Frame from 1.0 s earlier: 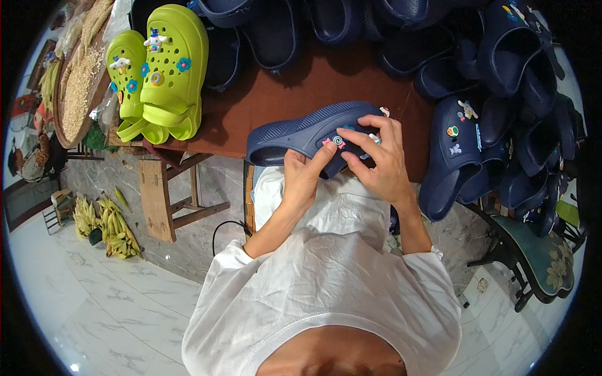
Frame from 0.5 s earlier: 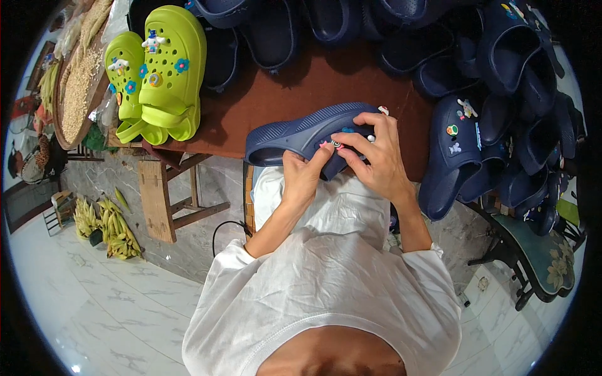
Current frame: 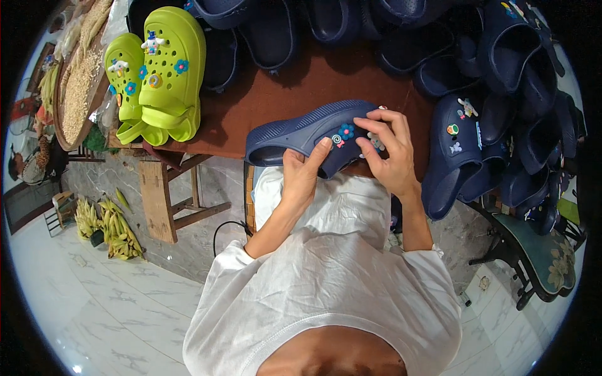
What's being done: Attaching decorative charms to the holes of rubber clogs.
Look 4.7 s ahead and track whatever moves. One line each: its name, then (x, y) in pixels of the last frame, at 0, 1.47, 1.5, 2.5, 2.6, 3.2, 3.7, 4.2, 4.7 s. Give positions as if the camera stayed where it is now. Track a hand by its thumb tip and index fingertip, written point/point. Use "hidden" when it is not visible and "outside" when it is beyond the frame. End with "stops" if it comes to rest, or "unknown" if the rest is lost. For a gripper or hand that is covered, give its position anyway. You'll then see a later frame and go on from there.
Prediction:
navy blue rubber clog with charms: (315, 134) (317, 119) (316, 118) (320, 116) (319, 114) (315, 118) (320, 120) (315, 122) (313, 123)
left hand: (326, 138)/(327, 130) (290, 122)/(295, 117) (289, 121)/(295, 116) (313, 107)/(323, 92) (317, 112)/(325, 95) (326, 126)/(331, 109) (330, 124)/(335, 118) (342, 142)/(328, 142) (339, 130)/(326, 136)
right hand: (358, 144)/(357, 123) (392, 123)/(395, 108) (389, 123)/(392, 107) (367, 96)/(372, 76) (355, 96)/(362, 75) (362, 101)/(363, 79) stops

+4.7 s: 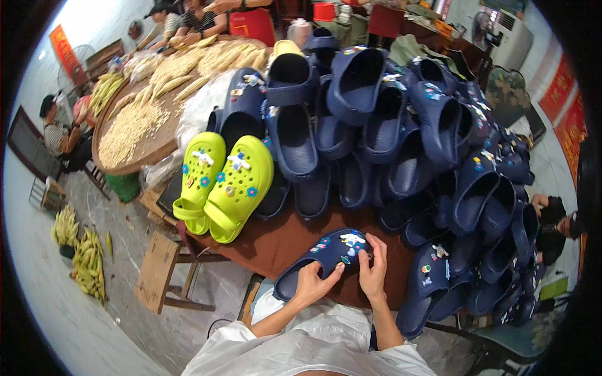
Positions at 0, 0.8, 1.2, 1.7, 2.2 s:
navy blue rubber clog with charms: (325, 260) (336, 243) (357, 233) (386, 252) (408, 276)
left hand: (343, 268)/(331, 271) (339, 250)/(333, 236) (361, 265)/(357, 250) (348, 266)/(352, 253) (365, 264)/(374, 249)
right hand: (362, 250)/(368, 235) (313, 300)/(332, 278) (331, 290)/(346, 273) (358, 298)/(370, 285) (369, 302)/(382, 293)

